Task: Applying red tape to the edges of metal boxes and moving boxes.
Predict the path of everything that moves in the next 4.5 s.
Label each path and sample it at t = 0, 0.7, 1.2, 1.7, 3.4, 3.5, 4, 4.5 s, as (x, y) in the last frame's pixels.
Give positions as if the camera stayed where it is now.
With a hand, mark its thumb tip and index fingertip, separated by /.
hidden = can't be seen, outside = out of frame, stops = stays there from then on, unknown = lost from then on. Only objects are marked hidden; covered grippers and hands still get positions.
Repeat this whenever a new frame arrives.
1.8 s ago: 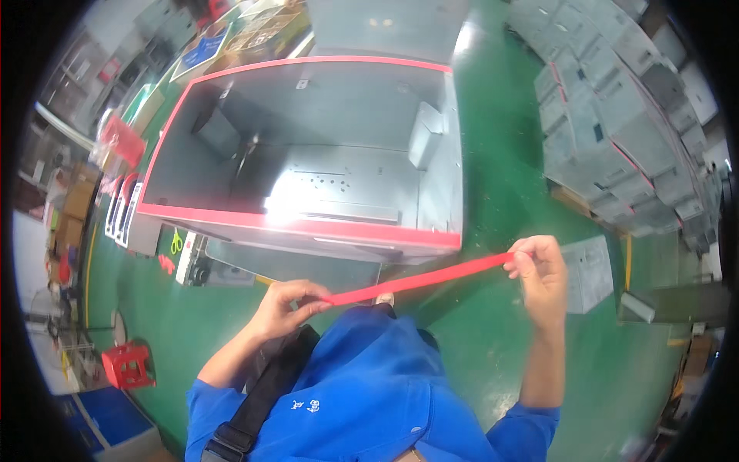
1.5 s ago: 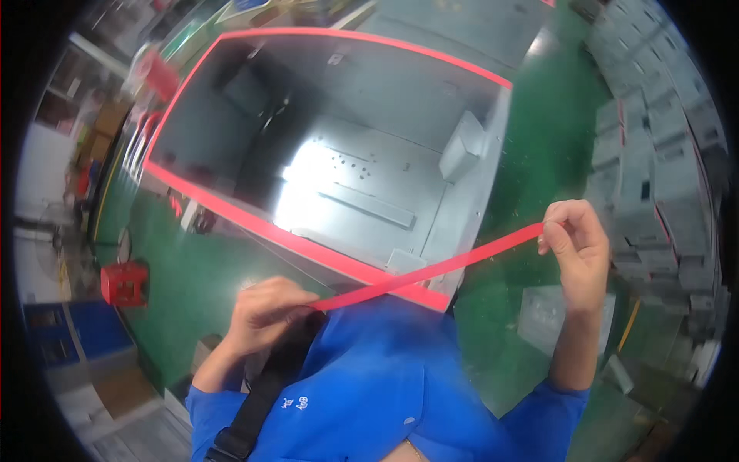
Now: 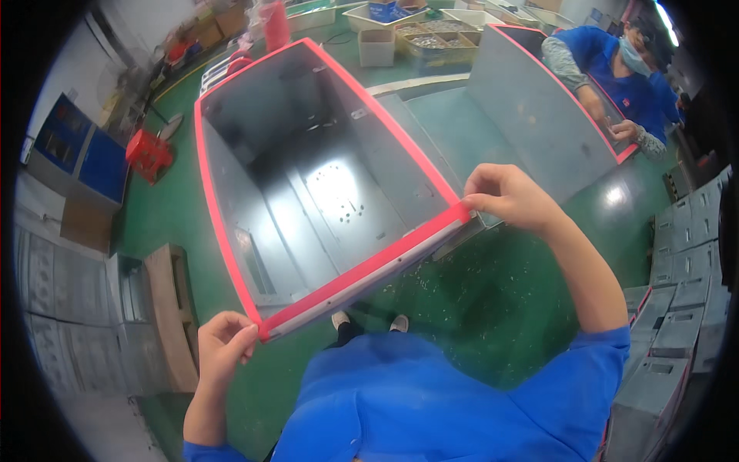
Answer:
right hand: (467, 202)/(471, 202) (466, 213)/(465, 212) (467, 217)/(465, 216) (468, 216)/(465, 215) (474, 222)/(464, 217) (472, 220)/(465, 215) (477, 217)/(474, 212) (469, 214)/(463, 210)

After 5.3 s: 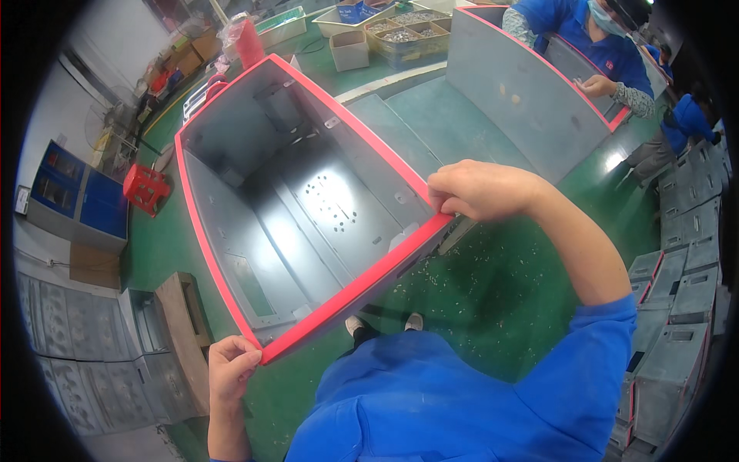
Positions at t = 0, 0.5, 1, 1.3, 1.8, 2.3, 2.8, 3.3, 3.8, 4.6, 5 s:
red tape strip: (358, 288) (361, 286) (360, 289) (360, 288) (353, 295) (355, 293) (356, 293) (390, 280) (368, 297) (368, 298) (405, 284)
gray metal box with red-taped rim: (306, 206) (306, 206) (306, 206) (306, 206) (306, 206) (306, 206) (306, 206) (306, 206) (299, 209) (282, 213) (287, 212)
left hand: (257, 355)/(252, 354) (258, 354)/(253, 353) (260, 357)/(255, 357) (260, 357)/(256, 357) (268, 347)/(268, 348) (271, 349)/(272, 350) (274, 352)/(272, 352) (259, 358)/(252, 345) (284, 360)/(286, 354) (277, 365)/(281, 358) (264, 325)/(273, 320)
right hand: (452, 210)/(444, 207) (457, 196)/(454, 188) (452, 201)/(446, 202) (451, 199)/(446, 202) (461, 194)/(459, 193) (464, 191)/(462, 190) (464, 190)/(463, 188) (468, 190)/(463, 189) (465, 198)/(460, 197) (469, 196)/(470, 207) (477, 192)/(470, 199)

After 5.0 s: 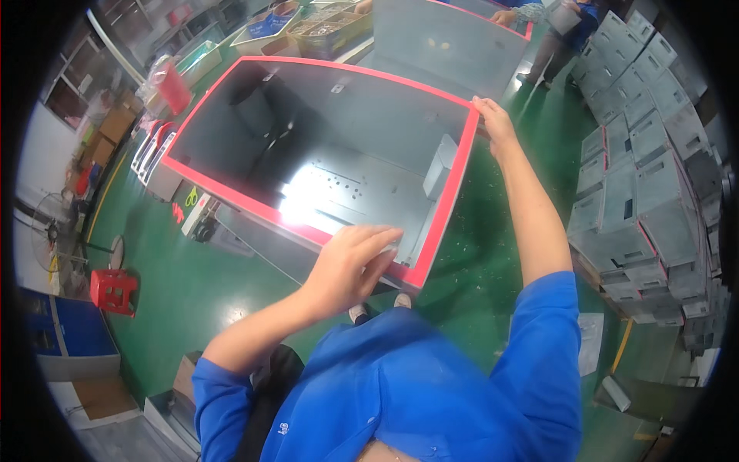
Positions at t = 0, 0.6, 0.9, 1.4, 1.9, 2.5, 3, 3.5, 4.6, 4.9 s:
left hand: (388, 259)/(403, 237) (429, 218)/(431, 202) (437, 221)/(444, 208) (449, 222)/(457, 206) (451, 224)/(450, 204) (413, 239)/(416, 201) (402, 277)/(411, 260) (405, 281)/(408, 267) (407, 287)/(415, 277) (404, 289)/(412, 278)
right hand: (475, 98)/(470, 107) (475, 97)/(470, 107) (473, 97)/(468, 108) (497, 109)/(490, 104) (482, 172)/(468, 155) (471, 193)/(456, 173) (459, 211)/(444, 200) (427, 262)/(425, 258) (470, 185)/(446, 155) (467, 185)/(446, 154)

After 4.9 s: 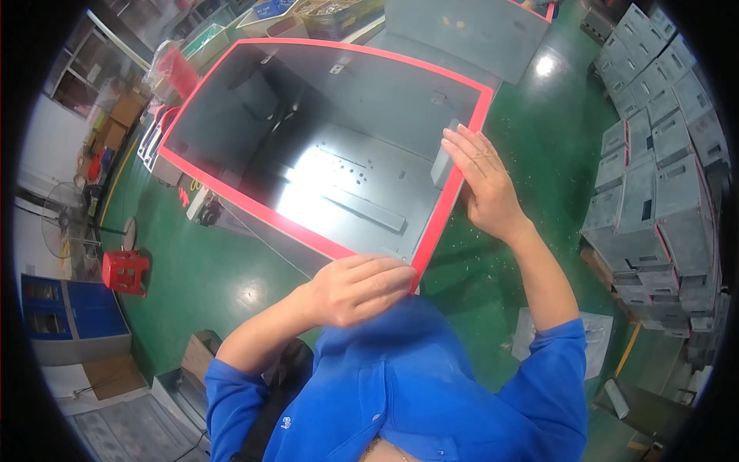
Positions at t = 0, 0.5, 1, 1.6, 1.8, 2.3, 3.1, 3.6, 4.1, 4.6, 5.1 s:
left hand: (394, 294)/(403, 284) (390, 296)/(402, 282) (386, 296)/(401, 281) (386, 293)/(402, 280) (387, 294)/(403, 279) (385, 296)/(404, 281) (389, 296)/(397, 284) (394, 300)/(399, 287) (403, 298)/(407, 292) (396, 307)/(410, 301) (403, 302)/(412, 285)
right hand: (474, 179)/(449, 144) (474, 179)/(448, 145) (473, 178)/(447, 145) (471, 177)/(446, 146) (471, 176)/(447, 145) (471, 178)/(448, 146) (473, 180)/(446, 145) (478, 184)/(454, 152) (481, 175)/(461, 147) (473, 174)/(461, 141) (435, 311)/(420, 300)

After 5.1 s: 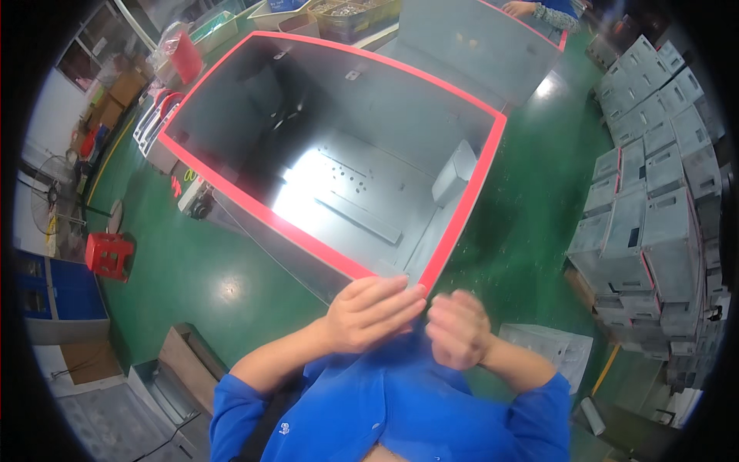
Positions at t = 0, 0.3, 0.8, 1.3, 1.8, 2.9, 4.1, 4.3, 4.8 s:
red tape strip: (470, 201) (470, 198) (470, 209) (437, 194) (358, 128) hidden hidden hidden hidden
gray metal box with red-taped rim: (335, 167) (331, 164) (334, 165) (341, 155) (344, 157) (477, 75) stops
left hand: (404, 317)/(415, 302) (407, 320)/(418, 308) (355, 327)/(375, 325) (192, 203)/(183, 181) (196, 166)/(170, 142) (231, 279)/(228, 257) (179, 365)/(184, 365) (165, 362)/(170, 362) (162, 383)/(167, 382)
right hand: (435, 328)/(422, 317) (498, 158)/(494, 127) (463, 250)/(460, 214) (374, 309)/(398, 280) (251, 223)/(256, 201) (365, 62)/(378, 41) (76, 390)/(85, 403) unknown

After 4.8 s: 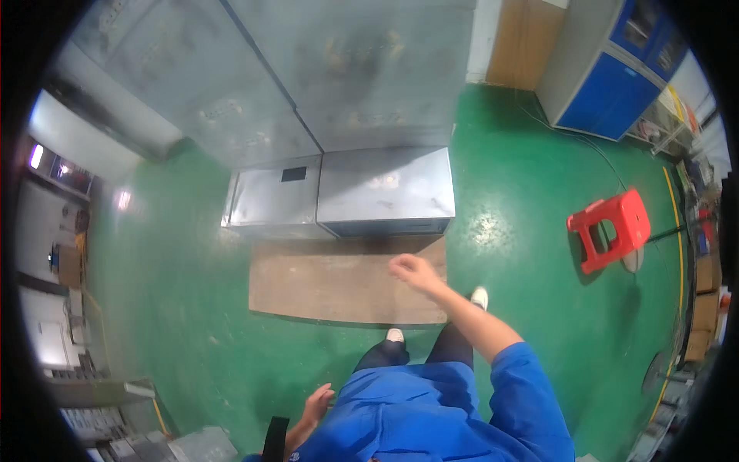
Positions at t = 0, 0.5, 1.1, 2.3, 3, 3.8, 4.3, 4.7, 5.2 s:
plain gray metal box: (386, 191) (383, 194) (391, 220) (385, 279) (373, 322) outside outside outside outside
left hand: (327, 394)/(330, 386) (439, 405)/(432, 402) (475, 370)/(464, 366) (421, 347)/(424, 339) (407, 402)/(420, 383) outside outside outside outside
right hand: (391, 267)/(390, 266) (445, 191)/(446, 200) (449, 240)/(448, 254) (343, 211)/(352, 207) (305, 255)/(313, 244) (191, 448)/(194, 436) outside outside outside

